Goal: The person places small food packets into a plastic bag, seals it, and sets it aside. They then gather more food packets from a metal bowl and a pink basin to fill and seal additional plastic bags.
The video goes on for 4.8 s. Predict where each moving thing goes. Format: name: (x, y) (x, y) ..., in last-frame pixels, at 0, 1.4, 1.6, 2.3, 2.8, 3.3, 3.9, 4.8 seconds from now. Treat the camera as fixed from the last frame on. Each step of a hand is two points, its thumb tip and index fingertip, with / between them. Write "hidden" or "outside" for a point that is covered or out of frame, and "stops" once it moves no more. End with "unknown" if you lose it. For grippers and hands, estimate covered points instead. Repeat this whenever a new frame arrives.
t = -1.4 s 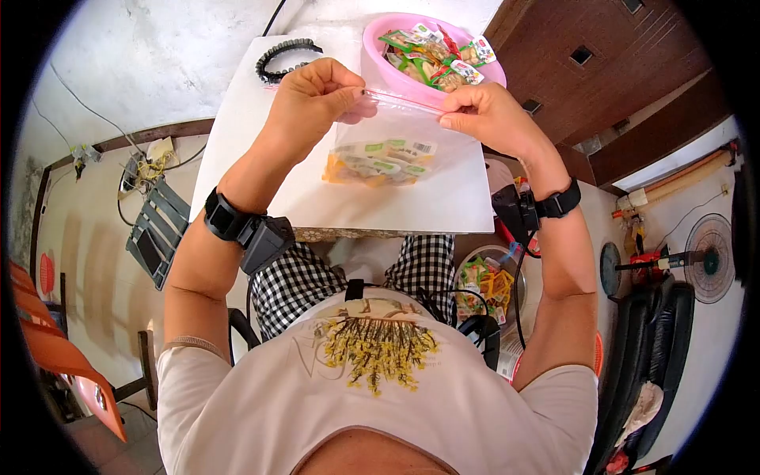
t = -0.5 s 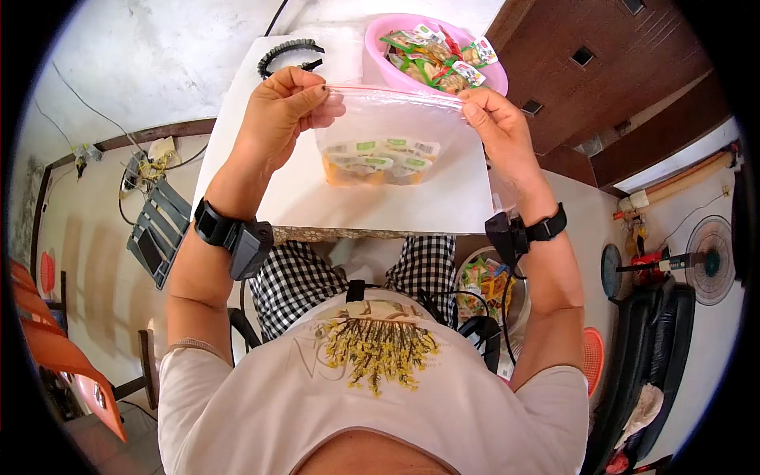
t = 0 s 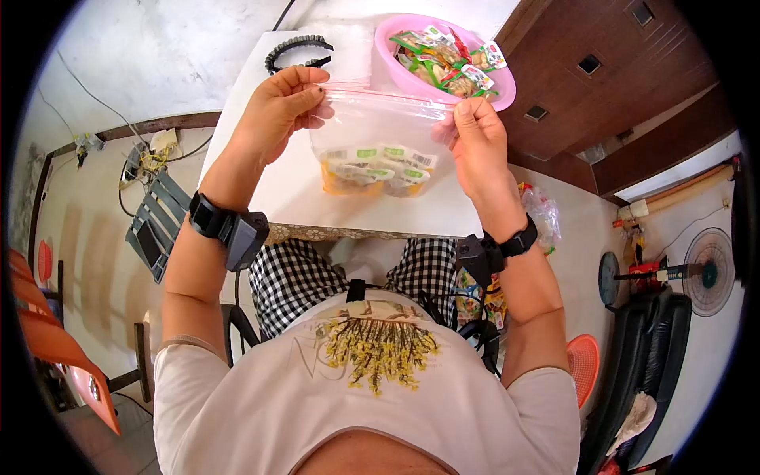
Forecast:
clear zip bag filled with food packets: (378, 145) (538, 304) (524, 347) (459, 375) (456, 370) hidden hidden hidden
left hand: (317, 89)/(326, 78) (464, 202)/(477, 193) (461, 212)/(482, 198) (469, 213)/(486, 200) (467, 211)/(484, 199) (460, 211)/(479, 199) (382, 159)/(383, 133) (357, 151)/(354, 123)
right hand: (461, 102)/(452, 114) (587, 310)/(582, 312) (559, 344)/(554, 349) (436, 398)/(434, 397) (424, 393)/(421, 390) (461, 389)/(459, 392) (520, 186)/(521, 187) (472, 69)/(471, 68)

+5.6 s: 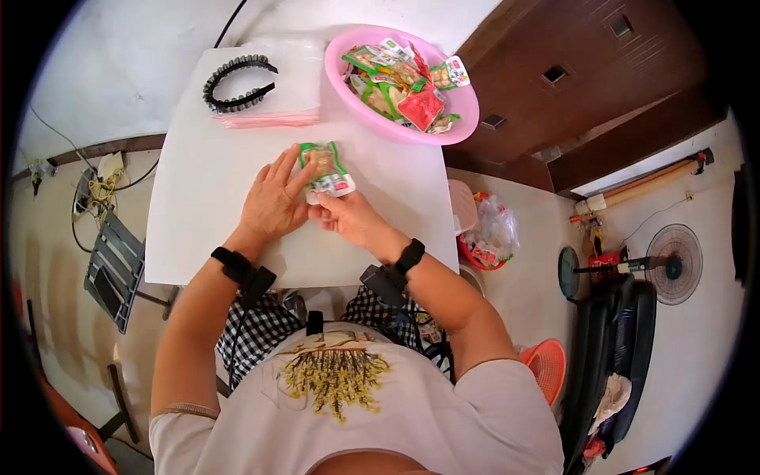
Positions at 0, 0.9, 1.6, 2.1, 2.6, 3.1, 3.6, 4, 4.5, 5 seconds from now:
green and white food packet: (325, 170) (316, 169) (316, 169) (316, 169) (316, 169) (306, 167) (284, 151) stops
green and white food packet: (442, 122) (448, 120) (379, 172) (365, 175) (356, 166) (349, 174) (316, 159) (321, 154) stops
green and white food packet: (449, 74) (449, 74) (449, 74) (449, 74) (449, 74) (449, 74) (449, 74) (449, 74) (454, 71) (467, 76)
left hand: (302, 200)/(313, 160) (302, 199)/(309, 162) (301, 197)/(303, 167) (301, 196)/(302, 165) (303, 193)/(298, 161) (305, 193)/(311, 167) (273, 173)/(291, 157) (338, 231)/(345, 196) (349, 253)/(357, 214) unknown
right hand: (318, 194)/(317, 190) (463, 117)/(461, 111) (405, 156)/(397, 153) (381, 176)/(383, 159) (367, 178)/(372, 152) (351, 196)/(349, 163) (325, 174)/(319, 147) (381, 141)/(382, 135) (459, 75)/(462, 69) (479, 66)/(483, 70)

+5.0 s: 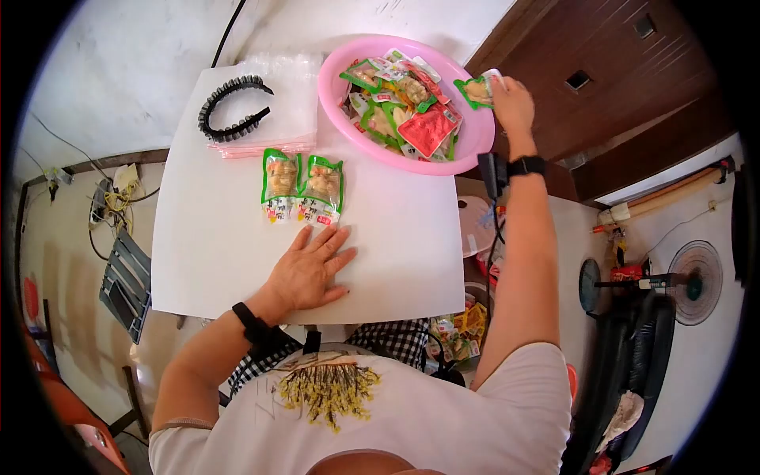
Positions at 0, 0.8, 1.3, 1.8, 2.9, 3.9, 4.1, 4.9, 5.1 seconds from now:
green and white food packet: (480, 90) (365, 195) (359, 192) stops
green and white food packet: (366, 75) (366, 75) (366, 75) (366, 75) (357, 77) (245, 190) (237, 202) stops
right hand: (493, 78)/(498, 82) (367, 232)/(356, 219) (391, 153)/(390, 144) (408, 108)/(416, 84) (364, 84)/(361, 68) (251, 179)/(252, 163) (252, 179)/(250, 160) (286, 137)/(285, 122) (288, 138)/(290, 130)

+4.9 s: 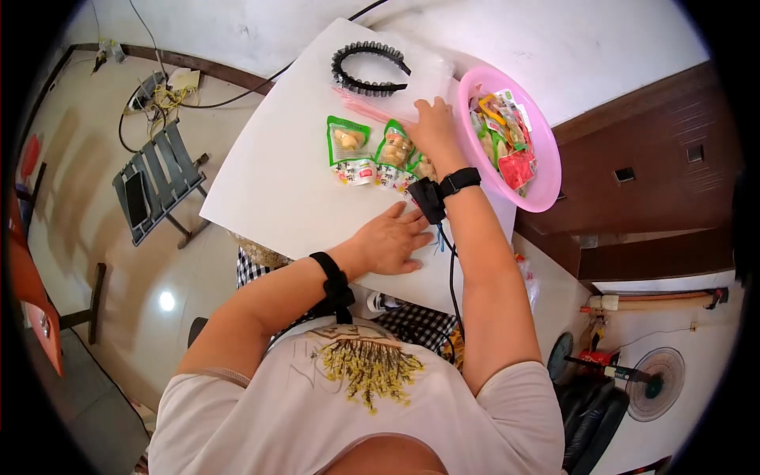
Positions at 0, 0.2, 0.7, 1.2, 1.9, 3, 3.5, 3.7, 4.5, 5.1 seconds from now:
empty clear zip bag: hidden (404, 89) (411, 89) (419, 112) (423, 222) (412, 233) (407, 231) (406, 231) (407, 234) (401, 237)
left hand: (417, 264)/(428, 236) (417, 264)/(429, 235) (417, 263)/(428, 235) (416, 264)/(428, 235) (416, 236)/(417, 238) (393, 254)/(392, 259) (386, 253)/(386, 259) (385, 255)/(383, 255) (373, 258)/(373, 262) (356, 254)/(359, 254)
right hand: (416, 119)/(420, 106) (417, 120)/(419, 115) (432, 108)/(434, 109) (447, 135)/(452, 138) (413, 262)/(420, 260) (397, 266)/(399, 264) (395, 266)/(398, 268) (395, 268)/(399, 269) (400, 261)/(403, 260) (398, 277)/(402, 272)

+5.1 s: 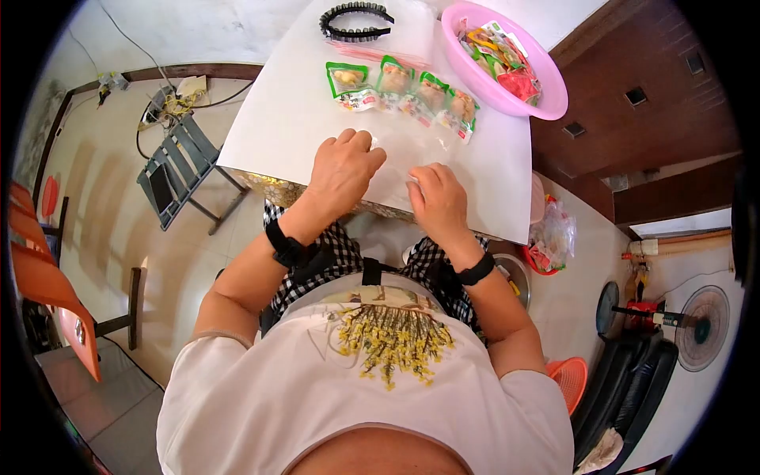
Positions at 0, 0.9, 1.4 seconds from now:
green and white food packet: (350, 85) (317, 87) (348, 211)
empty clear zip bag: (406, 140) (397, 143) (389, 149)
left hand: (366, 165)/(369, 164) (304, 95)/(309, 87) (320, 211)/(333, 205)
right hand: (412, 183)/(414, 173) (424, 192)/(425, 189) (414, 186)/(414, 181)

